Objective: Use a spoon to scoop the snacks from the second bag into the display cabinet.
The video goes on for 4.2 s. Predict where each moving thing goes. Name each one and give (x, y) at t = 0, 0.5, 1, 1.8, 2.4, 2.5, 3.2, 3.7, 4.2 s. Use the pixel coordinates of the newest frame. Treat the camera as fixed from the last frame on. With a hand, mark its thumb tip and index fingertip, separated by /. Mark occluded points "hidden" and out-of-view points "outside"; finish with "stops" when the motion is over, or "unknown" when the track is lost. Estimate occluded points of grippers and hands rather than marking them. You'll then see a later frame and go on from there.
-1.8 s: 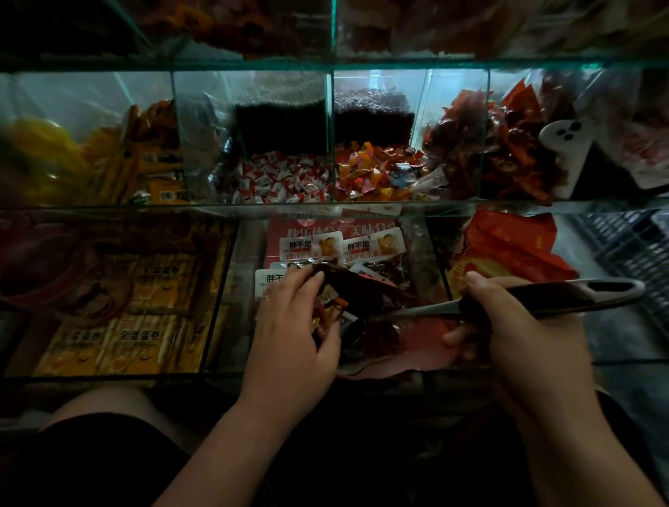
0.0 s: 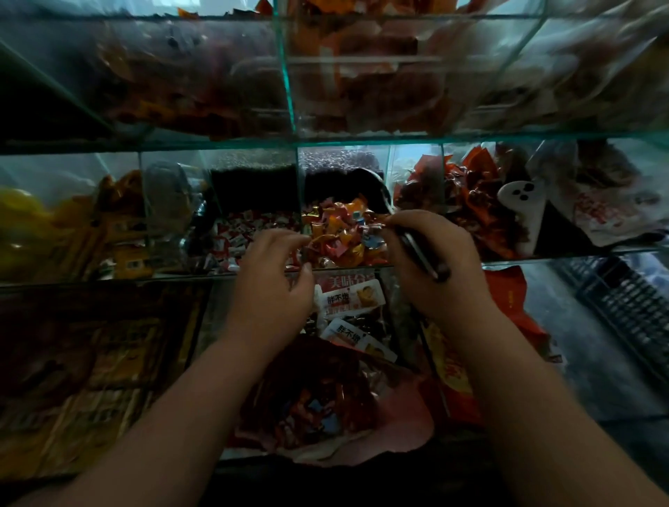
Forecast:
metal ladle with black handle: (399, 225) (385, 307) (366, 422) (393, 409) (426, 402) (432, 401) (448, 411) (436, 407) (478, 286)
open red snack bag: (334, 402) (334, 402) (314, 399) (316, 396) (328, 400) (331, 402) (340, 405) stops
scoop of blue and orange wrapped candies: hidden hidden hidden (289, 423) (288, 405) (288, 400) (302, 389) hidden hidden
left hand: (306, 265)/(310, 242) (309, 314)/(311, 298) (269, 410)/(270, 376) (267, 427)/(265, 368) (280, 413)/(264, 356) (289, 409)/(265, 353) (306, 391)/(282, 349) (309, 386)/(305, 352) (325, 273)/(323, 246)

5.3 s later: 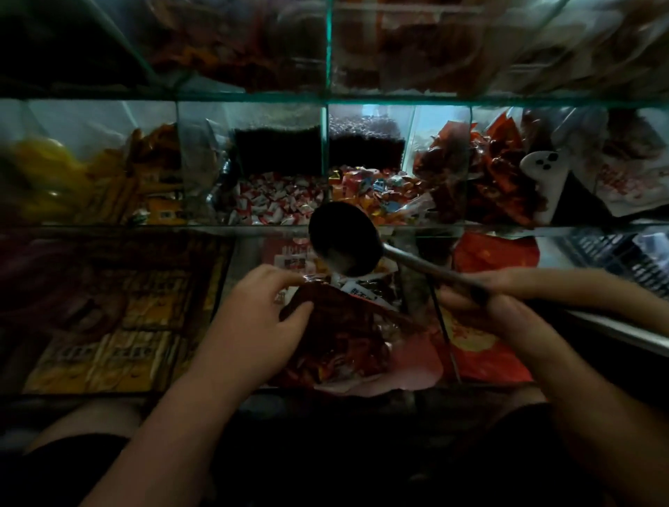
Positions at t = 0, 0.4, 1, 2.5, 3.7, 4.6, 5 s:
metal ladle with black handle: (416, 327) (391, 356) (403, 340) (450, 354) (483, 361) (535, 279) (466, 194)
open red snack bag: (355, 343) (338, 339) (334, 343) (351, 355) (372, 350) stops
scoop of red and white wrapped candies: hidden hidden hidden (318, 335) (351, 330) hidden hidden
left hand: (311, 300)/(308, 280) (298, 363)/(301, 308) (291, 375)/(299, 306) (310, 358)/(307, 318) (344, 337)/(339, 295) (396, 244)/(396, 212) (398, 171)/(394, 126)

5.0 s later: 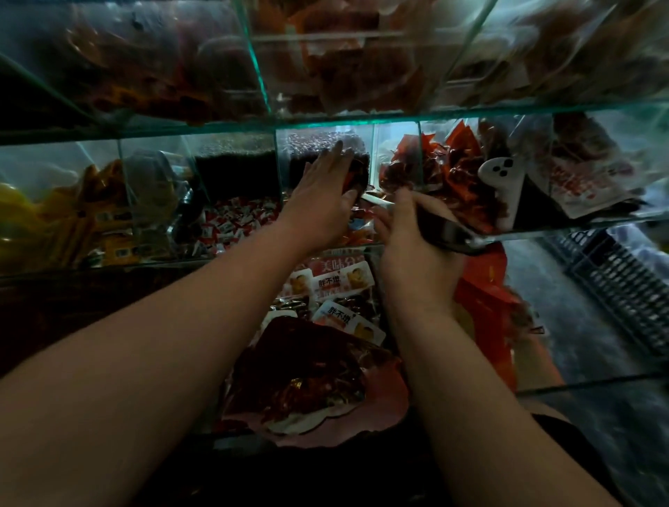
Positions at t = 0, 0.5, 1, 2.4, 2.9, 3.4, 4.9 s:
metal ladle with black handle: (413, 213) (401, 268) (359, 404) (422, 372) (439, 318) (460, 253) (362, 391)
open red snack bag: (314, 384) (314, 384) (290, 383) (307, 386) (321, 387) (321, 387) (297, 380)
scoop of orange wrapped candies: hidden hidden hidden (287, 365) (307, 338) (357, 218) (321, 216)
left hand: (354, 191)/(345, 146) (288, 327)/(297, 307) (261, 399)/(255, 328) (295, 375)/(276, 330) (307, 344)/(301, 312) (351, 222)/(351, 199) (266, 388)/(262, 353)
right hand: (399, 190)/(391, 191) (374, 265)/(365, 274) (327, 404)/(332, 406) (432, 323)/(422, 351) unknown

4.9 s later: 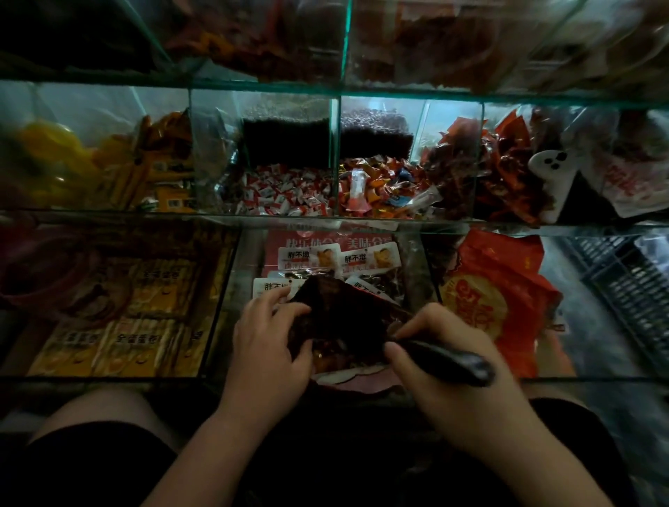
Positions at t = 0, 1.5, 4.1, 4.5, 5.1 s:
metal ladle with black handle: (410, 350) (440, 357) hidden (380, 360) (414, 357)
scoop of pink and green wrapped candies: hidden (317, 338) (363, 195) hidden hidden
left hand: (309, 341)/(307, 310) (306, 334)/(290, 284) (290, 343)/(284, 310) (286, 357)/(299, 305) (288, 363)/(296, 301)
right hand: (378, 356)/(388, 354) (446, 326)/(446, 352) unknown

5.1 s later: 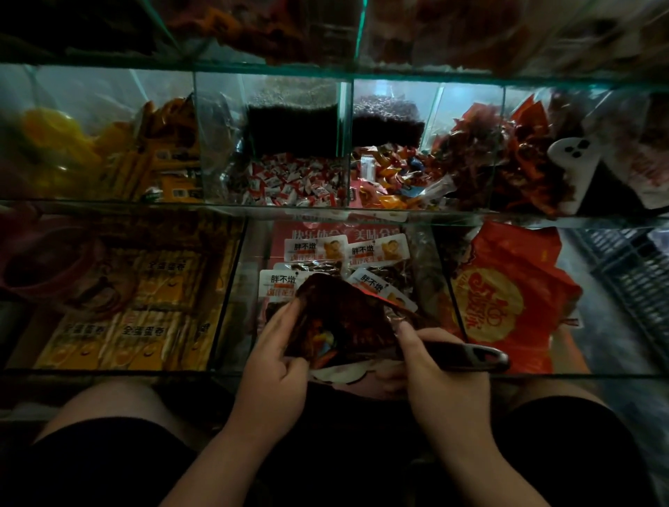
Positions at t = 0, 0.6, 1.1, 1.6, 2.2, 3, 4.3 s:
metal ladle with black handle: (431, 354) (472, 351) (536, 338) (583, 224) (519, 209) (389, 347) (491, 336)
open red snack bag: (350, 332) (380, 341) (380, 341) (380, 341) (380, 341) (349, 325) (374, 338)
scoop of multicolored wrapped candies: (322, 345) (356, 329) (366, 303) (421, 183) (433, 192) (433, 192) hidden
left hand: (298, 359)/(306, 295) (364, 342)/(360, 305) (379, 310)/(368, 275) (430, 185)/(421, 164) (430, 171)/(430, 155) (304, 349)/(316, 301) (341, 339)/(335, 297)
right hand: (401, 322)/(395, 335) (480, 313)/(464, 336) (542, 305)/(566, 345) (603, 195)/(597, 205) (506, 225)/(505, 217) (364, 358)/(367, 356) (511, 288)/(494, 321)

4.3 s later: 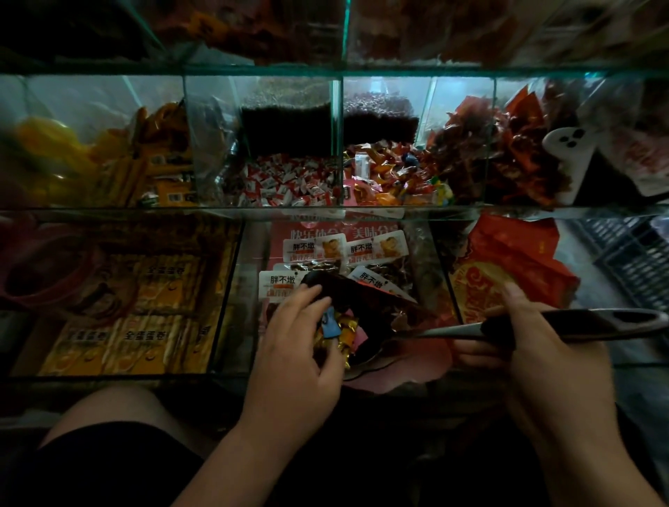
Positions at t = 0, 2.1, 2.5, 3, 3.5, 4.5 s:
metal ladle with black handle: (486, 329) (394, 357) (405, 341) (416, 338) (497, 331) (573, 188)
open red snack bag: (371, 335) (344, 326) (341, 324) (346, 325) (369, 330) (369, 330)
scoop of blue, pink and gold wrapped candies: (341, 332) (389, 190) hidden hidden hidden hidden
scoop of blue and yellow wrapped candies: hidden hidden hidden hidden (364, 318) (454, 153)
left hand: (338, 337)/(331, 295) (299, 334)/(308, 287) (296, 326)/(299, 276) (291, 324)/(297, 280) (365, 319)/(351, 285) (448, 163)/(440, 136)
right hand: (505, 280)/(488, 314) (370, 360)/(374, 363) (378, 316)/(378, 337) (386, 310)/(381, 342) (527, 274)/(493, 306) (617, 153)/(586, 169)

